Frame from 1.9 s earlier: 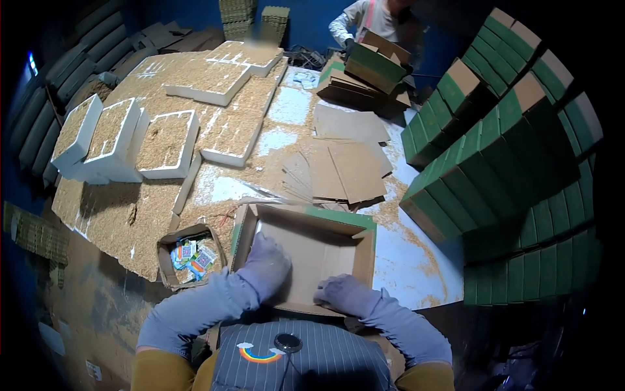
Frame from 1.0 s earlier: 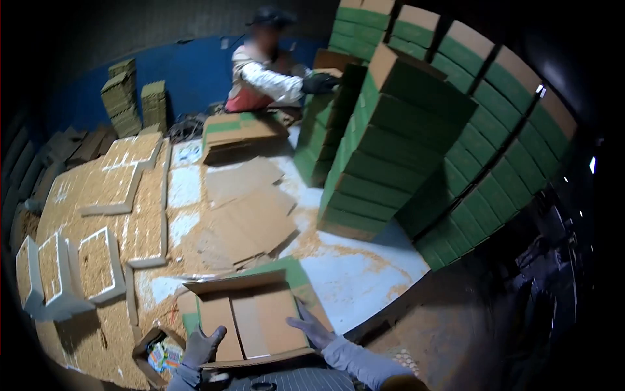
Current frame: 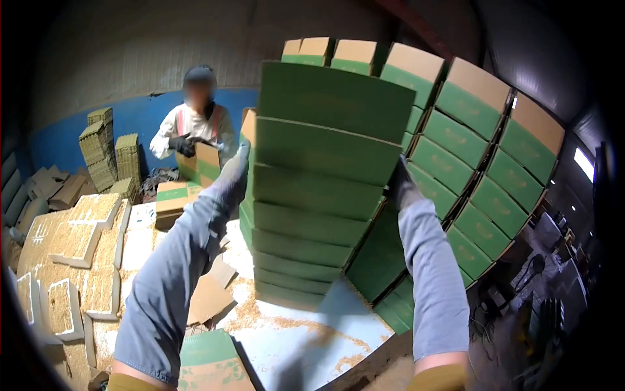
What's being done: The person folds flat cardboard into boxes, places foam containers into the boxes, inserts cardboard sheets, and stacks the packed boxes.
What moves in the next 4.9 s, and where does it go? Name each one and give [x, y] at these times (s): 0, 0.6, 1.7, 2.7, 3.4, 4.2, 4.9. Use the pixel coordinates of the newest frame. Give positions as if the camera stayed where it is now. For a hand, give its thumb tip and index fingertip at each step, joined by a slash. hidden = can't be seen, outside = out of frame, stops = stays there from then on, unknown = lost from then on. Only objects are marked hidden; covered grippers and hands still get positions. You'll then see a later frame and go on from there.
green and brown cardboard box: [334, 103] [247, 115] stops
green and brown cardboard box: [213, 364] [183, 377] [167, 387] [176, 376] [178, 373] [180, 380] [183, 378]
white foam container of husks: [64, 309] [64, 309] [64, 309] [64, 309] [72, 297] [165, 381] [180, 385]
left hand: [245, 146]/[260, 152] outside/[198, 376] [153, 381]/[155, 368] [80, 335]/[74, 335] [64, 311]/[73, 311] outside/[113, 366] outside
right hand: [404, 158]/[391, 159] [256, 370]/[264, 352] outside [197, 343]/[198, 346] [196, 338]/[200, 345] [190, 339]/[190, 339] [224, 301]/[235, 286]

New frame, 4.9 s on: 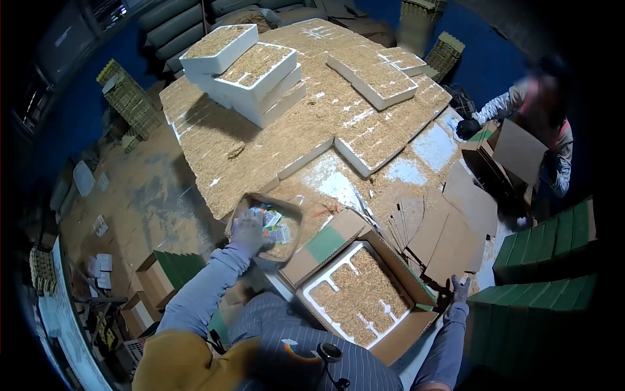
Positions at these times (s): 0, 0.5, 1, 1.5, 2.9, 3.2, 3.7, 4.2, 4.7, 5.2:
green and brown cardboard box: [366, 293] [366, 293] [366, 293] [366, 293] [410, 353] hidden hidden hidden hidden hidden
small colorful packet: hidden hidden [265, 224] [371, 289] hidden hidden hidden hidden hidden hidden
brown cardboard sheet: [454, 249] [453, 237] [466, 253] [430, 286] [409, 365] hidden hidden hidden hidden hidden
green and brown cardboard box: [324, 244] [324, 244] [324, 244] [324, 244] [324, 244] [324, 244] [324, 244] [324, 244] [324, 244] [371, 296]
left hand: [268, 231]/[261, 219] [271, 232]/[263, 227] [268, 227]/[260, 218] [340, 277]/[352, 258] [432, 328]/[439, 302] unknown
right hand: [453, 277]/[467, 275] [443, 262]/[446, 269] [465, 277]/[465, 274] [429, 346]/[435, 336] outside/[397, 380] unknown

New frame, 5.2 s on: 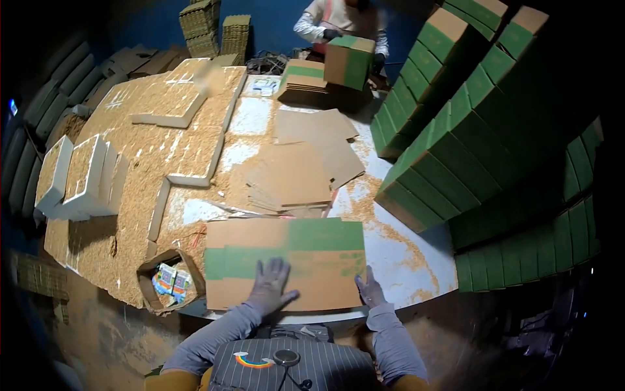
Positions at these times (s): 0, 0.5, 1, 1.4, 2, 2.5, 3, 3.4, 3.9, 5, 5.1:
green and brown cardboard box: [285, 264] [247, 266] [267, 287] [267, 270] [284, 255] [281, 253] [280, 255] [280, 254] [277, 269] stops
white foam container of husks: [193, 160] [193, 160] [193, 160] [193, 160] [193, 160] [192, 162] [197, 167] [188, 182] [269, 256] [269, 269] [269, 269]
small colorful packet: hidden hidden hidden hidden hidden hidden hidden hidden hidden [159, 277] [150, 260]
brown cardboard sheet: [305, 174] [305, 174] [305, 174] [305, 174] [305, 174] [305, 174] [305, 174] [305, 174] [305, 174] [349, 166] [367, 174]
left hand: [298, 293]/[285, 264] [232, 262]/[234, 256] [261, 294]/[270, 263] [251, 231]/[244, 202] [233, 231]/[228, 227] [190, 169]/[195, 181] [179, 169]/[158, 175] [141, 191]/[159, 194] [222, 253]/[208, 226] [162, 282]/[158, 282] [155, 273]/[152, 271]
right hand: [357, 283]/[366, 265] [332, 259]/[333, 234] [279, 308]/[280, 302] [339, 305]/[323, 278] [334, 215]/[331, 216] [338, 219]/[337, 224] [335, 220]/[334, 223] [323, 208]/[322, 211] [314, 219]/[313, 222] [382, 199]/[382, 193] [395, 217]/[395, 209]

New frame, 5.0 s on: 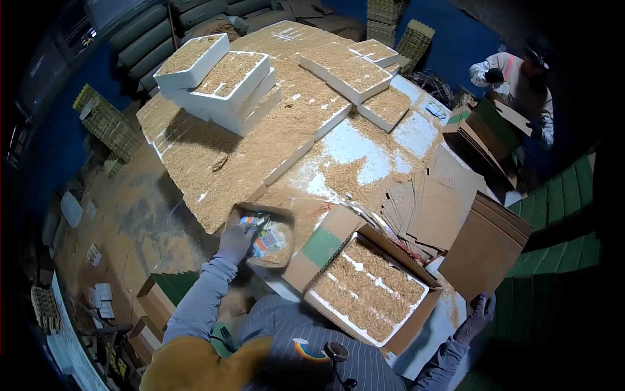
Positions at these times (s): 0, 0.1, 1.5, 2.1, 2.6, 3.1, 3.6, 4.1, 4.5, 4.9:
green and brown cardboard box: [376, 291] [376, 291] [376, 289] outside hidden hidden hidden hidden hidden hidden
small colorful packet: [256, 225] [265, 210] hidden hidden hidden hidden hidden hidden hidden hidden
brown cardboard sheet: [483, 249] [494, 268] [367, 291] hidden hidden hidden hidden hidden hidden hidden
tall stack of green boxes: [547, 288] [547, 288] [547, 288] [547, 288] [547, 288] [547, 288] [573, 287] [569, 290] [567, 292] [563, 295]
left hand: [256, 232]/[250, 228] [261, 224]/[258, 220] [348, 277]/[334, 254] [571, 296]/[584, 265] unknown
right hand: [487, 294]/[488, 288] [488, 317]/[490, 309] [394, 305]/[406, 295] outside unknown

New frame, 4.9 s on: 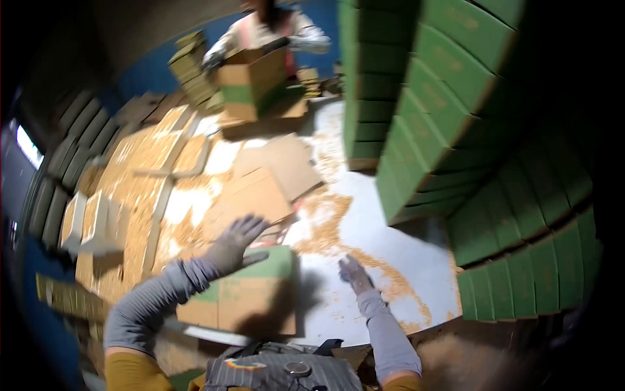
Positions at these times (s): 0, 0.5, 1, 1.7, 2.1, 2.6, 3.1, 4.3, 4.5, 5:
green and brown cardboard box: [244, 291] [190, 294] [117, 279] [162, 295] [145, 285] [174, 288] [197, 296] [212, 306] [210, 294] [212, 289]
white foam container of husks: [114, 291] [114, 291] [114, 291] [114, 291] [114, 291] [114, 291] [132, 298] [195, 250] [184, 283] [202, 294]
left hand: [265, 260]/[266, 226] [192, 329]/[188, 308] [136, 298]/[145, 285] [166, 300]/[177, 293] [158, 274]/[145, 249] [172, 273]/[173, 267] [117, 311]/[124, 308] [145, 260]/[152, 243] [134, 275]/[144, 262] [141, 284]/[136, 268]
right hand: [344, 264]/[343, 256] [272, 285]/[282, 281] [190, 301]/[183, 282] [188, 319]/[191, 310] [211, 302]/[225, 277] [220, 253]/[225, 252] [231, 255]/[232, 257] [234, 246]/[236, 249] [235, 256]/[240, 253] [260, 212]/[271, 191]

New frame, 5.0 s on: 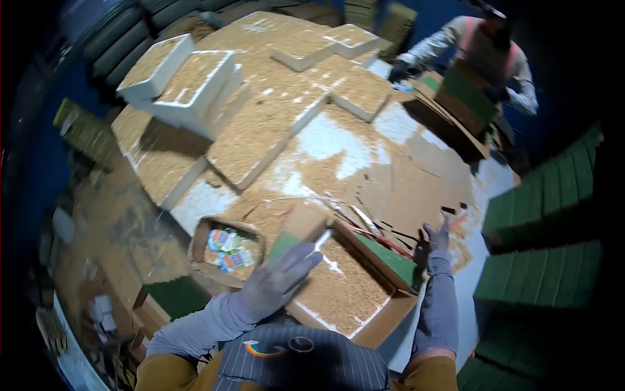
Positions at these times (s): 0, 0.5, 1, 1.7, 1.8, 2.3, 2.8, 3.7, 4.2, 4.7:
green and brown cardboard box: [353, 285] [353, 285] [353, 285] [346, 293] [350, 297] [347, 287] [440, 348] [440, 372] stops
brown cardboard sheet: [415, 200] [442, 217] [470, 287] [347, 301] [345, 301] [345, 291] [449, 358] outside hidden hidden
green and brown cardboard box: [295, 238] [295, 238] [295, 238] [295, 238] [295, 238] [295, 238] [340, 283] [341, 319] [343, 298] [354, 287]
left hand: [297, 271]/[306, 246] [222, 226]/[215, 211] [220, 222]/[225, 213] [323, 282]/[330, 276] [317, 263]/[331, 252] [325, 272]/[317, 255] [288, 309]/[306, 299] [330, 333]/[365, 314] [349, 270]/[374, 248] [313, 239]/[317, 222]
right hand: [425, 227]/[445, 216] [461, 245]/[463, 243] [462, 333]/[469, 328] [362, 339]/[364, 329] [397, 338]/[404, 323] [372, 318]/[387, 302] [428, 375]/[432, 366] [339, 339]/[345, 333] [378, 353]/[389, 321] [430, 289]/[425, 273]

